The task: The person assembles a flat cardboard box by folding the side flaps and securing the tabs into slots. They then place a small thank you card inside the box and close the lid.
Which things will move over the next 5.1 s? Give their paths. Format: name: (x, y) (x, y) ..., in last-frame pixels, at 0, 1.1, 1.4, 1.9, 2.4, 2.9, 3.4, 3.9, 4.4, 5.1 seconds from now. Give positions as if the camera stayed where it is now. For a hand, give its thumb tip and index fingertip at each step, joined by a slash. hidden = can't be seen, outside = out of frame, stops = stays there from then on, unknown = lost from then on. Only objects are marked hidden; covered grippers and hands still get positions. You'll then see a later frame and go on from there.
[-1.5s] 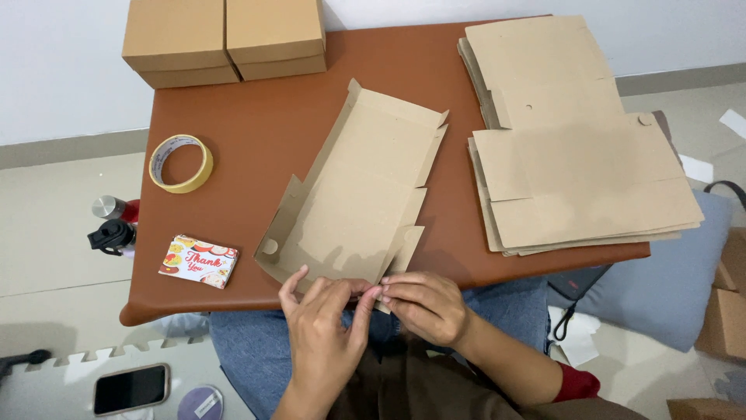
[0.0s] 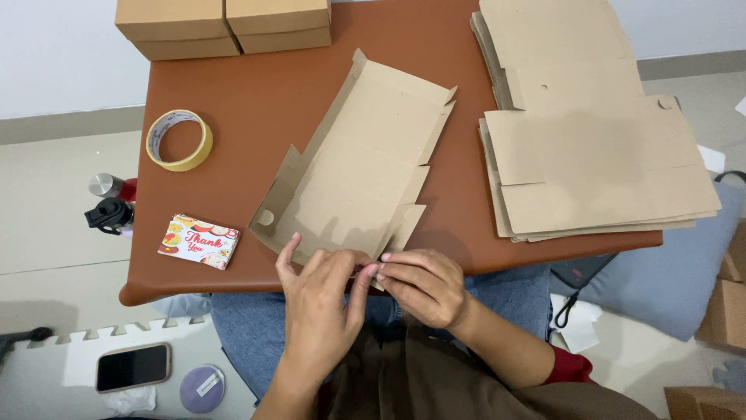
brown cardboard box with hinged lid: (353, 167) (353, 165) (360, 165) (348, 155) (356, 162) (355, 155) (357, 164) (360, 165) (364, 165) (372, 161)
left hand: (370, 266)/(367, 272) (362, 279)/(352, 282) (363, 272)/(351, 281) (362, 234)/(357, 208) (348, 230)/(351, 228) (358, 231)/(359, 239) (353, 230)/(357, 245) (361, 229)/(361, 245) (371, 238)/(366, 239) (362, 231)/(359, 228)
right hand: (376, 278)/(379, 277) (371, 249)/(360, 258) (360, 245)/(358, 262) (413, 193)/(402, 183) (369, 216)/(375, 210) (363, 218)/(366, 223) (362, 218)/(362, 221) (367, 215)/(369, 225) (371, 215)/(372, 223) (373, 204)/(372, 214)

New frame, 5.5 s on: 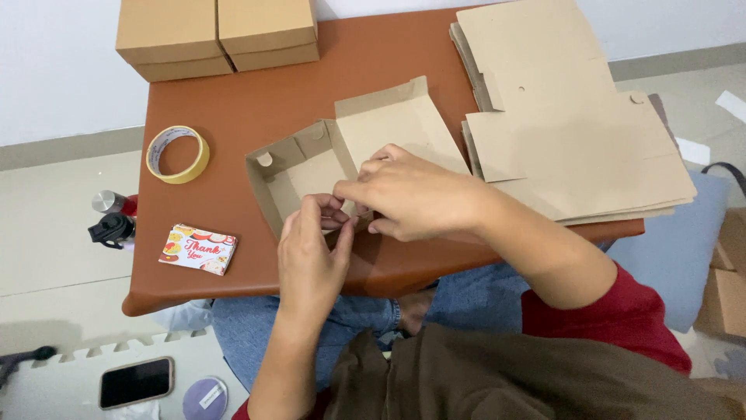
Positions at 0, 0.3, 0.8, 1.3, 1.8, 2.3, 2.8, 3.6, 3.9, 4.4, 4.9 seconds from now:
brown cardboard box with hinged lid: (353, 162) (357, 158) (368, 148) (350, 170) (357, 184) stops
left hand: (351, 223)/(338, 215) (297, 219)/(304, 217) (357, 268)/(378, 241) (315, 204)/(310, 211) (355, 243)/(354, 235) (337, 230)/(329, 236) (371, 233)/(374, 232) (374, 224)/(379, 222) (378, 223)/(383, 221) (382, 228)/(385, 233) (372, 223)/(379, 229)
right hand: (375, 226)/(362, 211) (394, 188)/(384, 194) (372, 272)/(368, 219) (436, 226)/(428, 227) (436, 226)/(430, 229) (441, 229)/(436, 233) (390, 241)/(389, 242) (387, 234)/(393, 245) (393, 231)/(394, 235) (385, 239)/(391, 254) (383, 241)/(388, 246)

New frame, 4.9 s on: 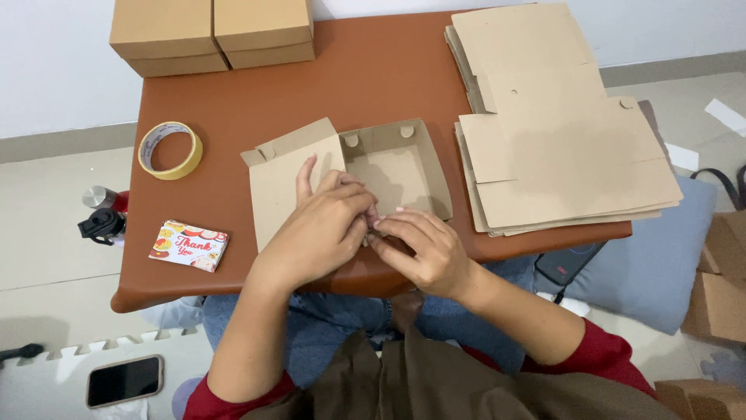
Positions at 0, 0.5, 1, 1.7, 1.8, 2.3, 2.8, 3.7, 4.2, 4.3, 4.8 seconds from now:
brown cardboard box with hinged lid: (347, 187) (337, 192) (333, 188) (345, 183) (353, 182) (353, 181) (359, 178) (360, 176) (360, 175) (361, 174) (352, 173)
left hand: (362, 221)/(369, 227) (371, 247)/(360, 242) (366, 224)/(363, 222) (297, 270)/(298, 269) (304, 275)/(304, 273) (323, 260)/(317, 263) (330, 259)/(322, 259) (333, 253)/(328, 251) (333, 254)/(329, 253) (330, 255)/(327, 253) (339, 276)/(332, 261)
right hand: (372, 239)/(377, 245) (376, 228)/(360, 211) (376, 237)/(372, 225) (372, 253)/(369, 212) (352, 255)/(351, 238) (344, 261)/(333, 258) (338, 272)/(342, 271) (342, 268)/(343, 274) (343, 271)/(344, 276) (345, 268)/(345, 275) (340, 256)/(345, 263)

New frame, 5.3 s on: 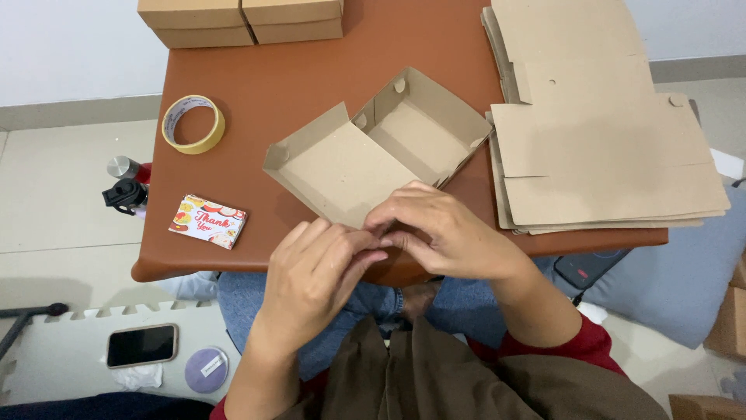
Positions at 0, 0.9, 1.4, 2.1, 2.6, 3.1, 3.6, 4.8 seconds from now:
brown cardboard box with hinged lid: (379, 155) (408, 166) (417, 168) (411, 163) (410, 165) (406, 162) (406, 157) (393, 144)
left hand: (380, 253)/(381, 242) (415, 237)/(416, 242) (436, 259)/(440, 262) (438, 253)/(439, 260) (432, 253)/(435, 259) (435, 251)/(435, 260) (434, 247)/(431, 259) (422, 212)/(416, 195)
right hand: (378, 236)/(362, 231) (518, 186)/(494, 179) (457, 256)/(469, 244) (451, 251)/(455, 248) (449, 254)/(449, 249) (449, 250)/(452, 251) (459, 232)/(445, 245) (491, 186)/(468, 194)

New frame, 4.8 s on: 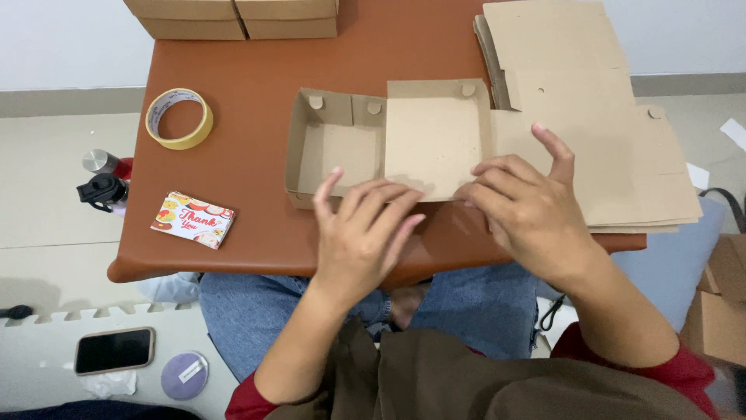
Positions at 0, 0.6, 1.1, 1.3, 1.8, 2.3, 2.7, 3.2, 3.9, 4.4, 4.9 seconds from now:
brown cardboard box with hinged lid: (388, 144) (392, 133) (389, 123) (389, 123) (389, 123) (389, 123) (389, 123) (389, 123) (389, 123) (389, 123) (387, 113)
colorful thank you card: (192, 219) (192, 219) (192, 219) (192, 219) (189, 218) (192, 216) (188, 224) (179, 231) (386, 163) stops
left hand: (417, 212)/(412, 195) (412, 223)/(414, 216) (343, 220)/(336, 190) (197, 225)/(191, 204) (176, 236)/(175, 217) (173, 235)/(170, 220) (156, 240)/(169, 232) (153, 240)/(160, 236) (360, 161)/(366, 168) (359, 122)/(348, 119) (326, 96)/(323, 91)
right hand: (485, 188)/(463, 195) (408, 238)/(410, 212) (399, 227)/(412, 185) (289, 268)/(274, 243) (208, 241)/(207, 222) (210, 245)/(205, 229) (213, 242)/(211, 242) (222, 247)/(210, 232) (401, 148)/(408, 161) (442, 100)/(445, 103) (458, 93)/(463, 54)

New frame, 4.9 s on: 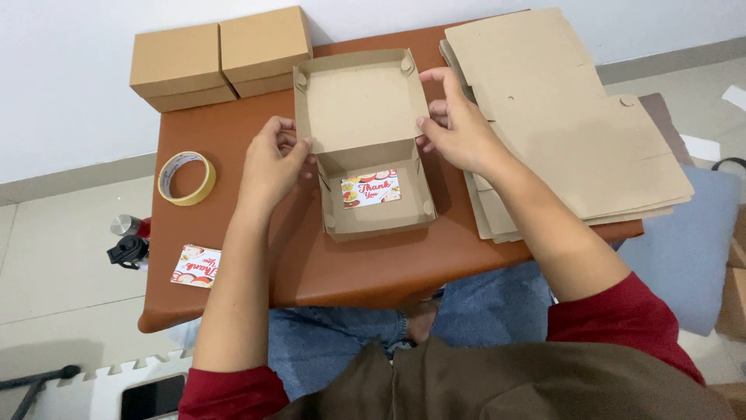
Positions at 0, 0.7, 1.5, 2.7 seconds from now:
brown cardboard box with hinged lid: (365, 146) (371, 184) stops
left hand: (306, 141)/(303, 137) (307, 201)/(307, 160) (320, 233)/(321, 210) (347, 236)/(327, 217)
right hand: (422, 119)/(422, 85) (449, 181)/(424, 133) (421, 216)/(412, 194) (414, 228)/(417, 210)

